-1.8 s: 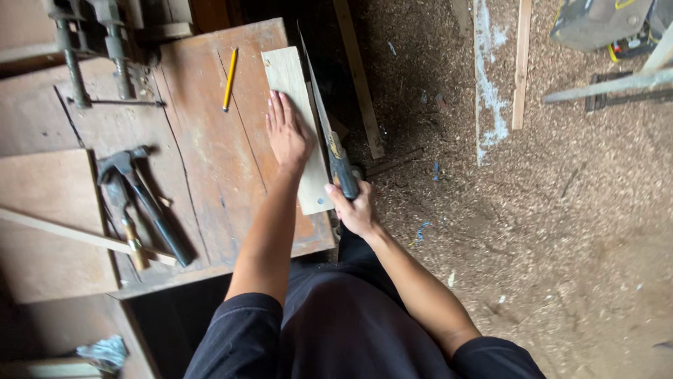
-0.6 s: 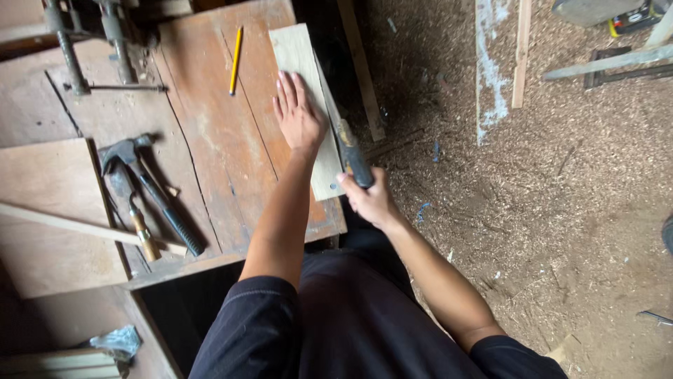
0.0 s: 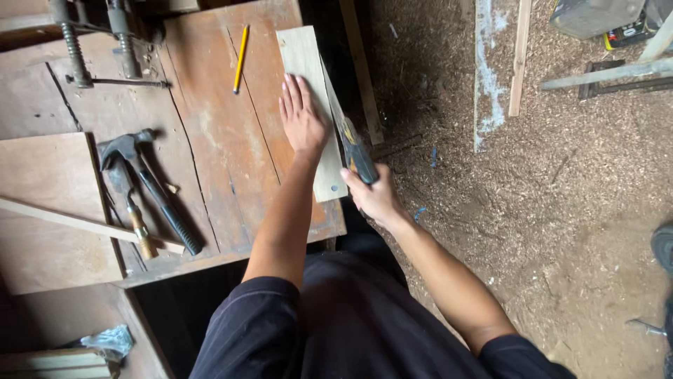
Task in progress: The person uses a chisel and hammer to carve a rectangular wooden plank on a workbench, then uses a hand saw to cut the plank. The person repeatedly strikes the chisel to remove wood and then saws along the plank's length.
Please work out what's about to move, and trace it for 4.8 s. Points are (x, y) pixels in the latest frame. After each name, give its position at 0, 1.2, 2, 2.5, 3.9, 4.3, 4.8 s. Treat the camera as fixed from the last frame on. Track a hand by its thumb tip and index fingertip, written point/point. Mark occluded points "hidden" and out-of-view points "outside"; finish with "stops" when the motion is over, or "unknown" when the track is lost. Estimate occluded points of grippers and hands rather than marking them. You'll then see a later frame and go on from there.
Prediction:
hand saw with black handle: (348, 132) (345, 114) (333, 87) (330, 75) (344, 154) (350, 102) (326, 85)
right hand: (340, 168)/(347, 178) (341, 151)/(351, 164) (323, 131)/(327, 140) (320, 111)/(325, 121) (338, 197)/(346, 207) (341, 125)/(350, 139) (315, 112)/(319, 122)

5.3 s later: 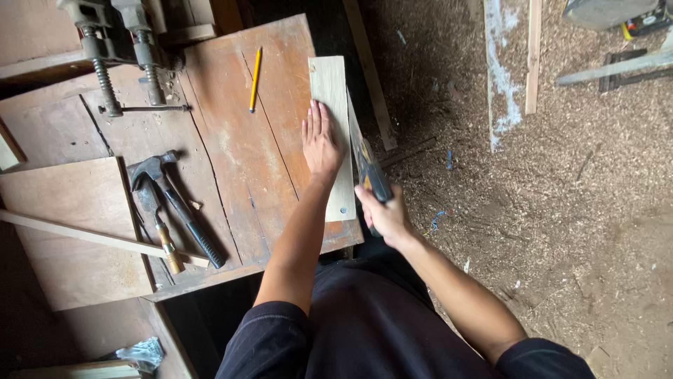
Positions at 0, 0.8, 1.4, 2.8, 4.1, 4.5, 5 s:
hand saw with black handle: (365, 151) (355, 116) (353, 124) (365, 152) (346, 114) (351, 109) (372, 155)
pale rectangular wooden plank: (334, 138) (336, 148) (328, 137) (323, 127) stops
left hand: (328, 129)/(318, 105) (336, 135)/(320, 109) (326, 124)/(313, 102) (322, 117)/(311, 90) (324, 122)/(312, 92) (326, 118)/(314, 91) (325, 116)/(313, 92)
right hand: (359, 189)/(363, 201) (339, 138)/(342, 150) (345, 159)/(353, 169) (359, 193)/(364, 203) (344, 151)/(362, 152) (349, 142)/(357, 154) (368, 196)/(376, 205)

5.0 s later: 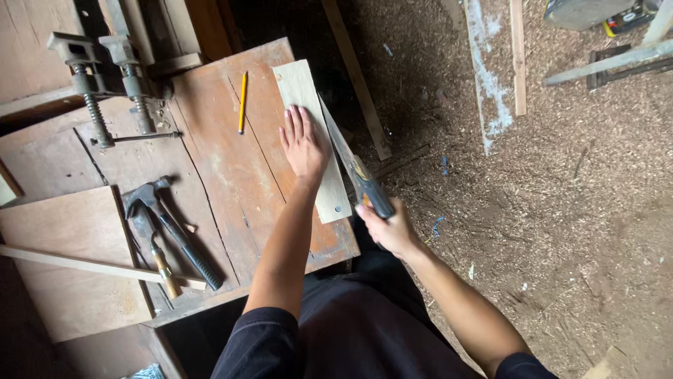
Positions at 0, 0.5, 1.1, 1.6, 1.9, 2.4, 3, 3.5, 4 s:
hand saw with black handle: (359, 168) (339, 158) (328, 110) (333, 116) (334, 119) (326, 106) (334, 108) (341, 114) (351, 48)
pale rectangular wooden plank: (314, 141) (310, 146) (310, 139) (313, 137) (314, 138) (316, 141) (317, 139) (316, 144) (300, 155)
left hand: (312, 131)/(298, 108) (312, 132)/(297, 107) (325, 136)/(297, 109) (316, 131)/(299, 105) (312, 129)/(301, 102) (319, 130)/(301, 103) (320, 131)/(303, 108) (317, 132)/(303, 111) (310, 141)/(284, 118)
right hand: (357, 209)/(365, 217) (335, 192)/(346, 200) (323, 144)/(331, 153) (332, 146)/(342, 156) (328, 153)/(338, 160) (315, 126)/(322, 136) (326, 139)/(331, 149) (333, 112)/(341, 121) (343, 89)/(355, 106)

